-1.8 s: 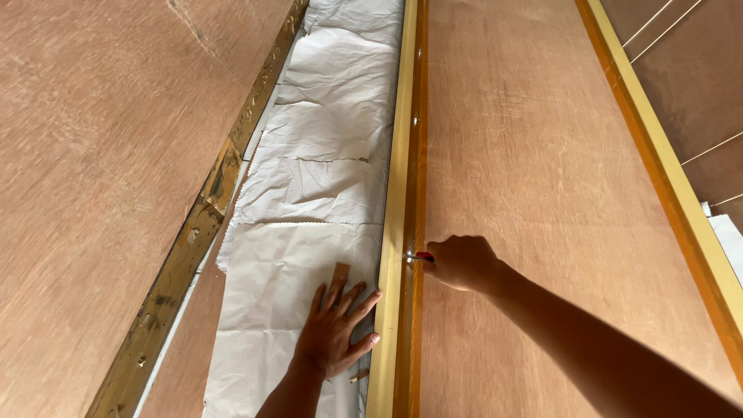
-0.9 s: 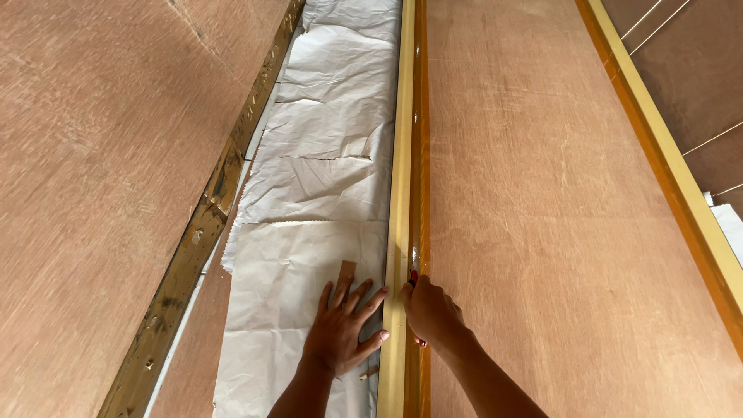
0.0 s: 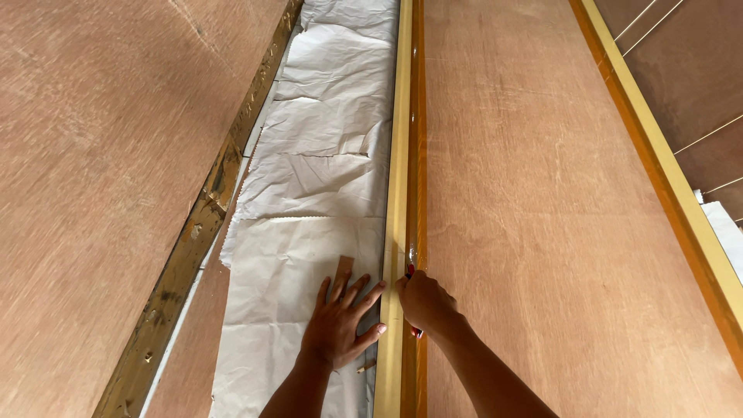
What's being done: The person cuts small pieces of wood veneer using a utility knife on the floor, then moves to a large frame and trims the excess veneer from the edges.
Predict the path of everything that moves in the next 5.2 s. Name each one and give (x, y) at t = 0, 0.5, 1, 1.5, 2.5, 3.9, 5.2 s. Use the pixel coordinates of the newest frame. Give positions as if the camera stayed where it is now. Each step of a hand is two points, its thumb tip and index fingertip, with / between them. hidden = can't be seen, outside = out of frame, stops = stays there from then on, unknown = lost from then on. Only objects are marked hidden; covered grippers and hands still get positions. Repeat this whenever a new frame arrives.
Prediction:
red utility knife: (410, 272) (409, 278) (409, 299) (409, 311) (405, 287) (396, 253) (395, 256)
right hand: (406, 277)/(410, 297) (407, 285)/(410, 303) (406, 306)/(410, 325) (405, 319)/(410, 338) (404, 293)/(416, 290) (394, 261)/(386, 248) (398, 264)/(385, 247)

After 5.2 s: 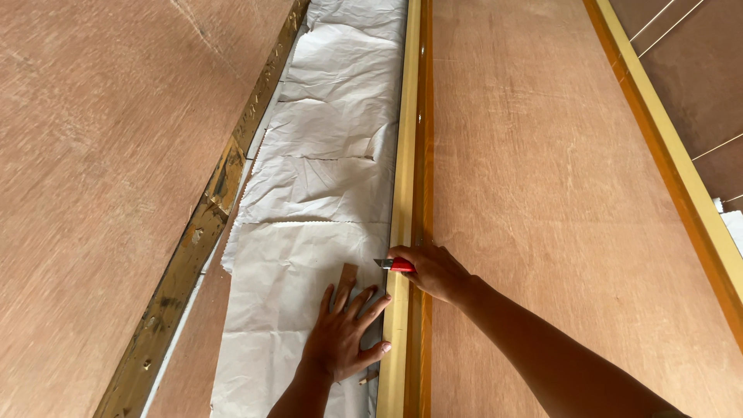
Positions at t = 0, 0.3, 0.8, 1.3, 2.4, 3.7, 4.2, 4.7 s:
red utility knife: (399, 265) (400, 266) (405, 271) (400, 268) (398, 268) (404, 256) (423, 287) (460, 211)
piece of yellow masking tape: hidden hidden hidden hidden hidden (396, 267) (399, 286) (418, 227)
right hand: (403, 273)/(389, 255) (404, 274)/(389, 255) (410, 278)/(393, 260) (405, 278)/(390, 258) (402, 280)/(397, 272) (404, 270)/(381, 248) (410, 295)/(416, 294) (436, 218)/(433, 233)

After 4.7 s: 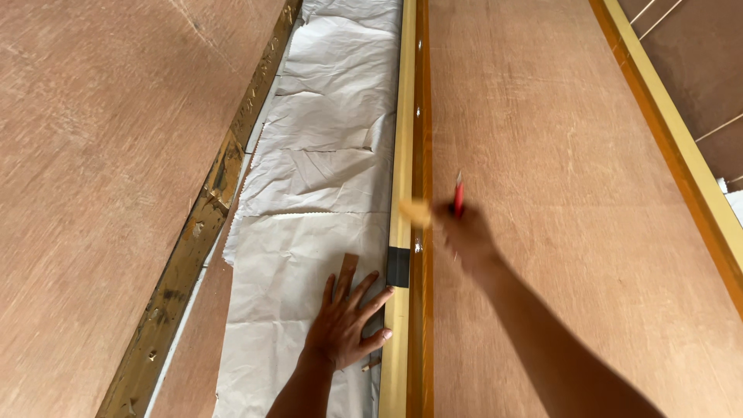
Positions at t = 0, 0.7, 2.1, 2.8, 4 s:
red utility knife: (459, 197) (411, 310) (450, 266) (421, 252) (418, 251)
small wood veneer strip: (348, 267) (348, 267) (363, 263) (401, 275) (404, 272)
piece of yellow masking tape: (414, 211) (376, 351) outside outside hidden
left hand: (390, 332)/(391, 289) (333, 292)/(329, 270) (359, 281)/(353, 271) (402, 303)/(399, 276) (395, 297)/(400, 272)
right hand: (435, 205)/(432, 220) (386, 323)/(388, 317) (429, 274)/(438, 270) (408, 260)/(414, 242) (404, 264)/(412, 243)

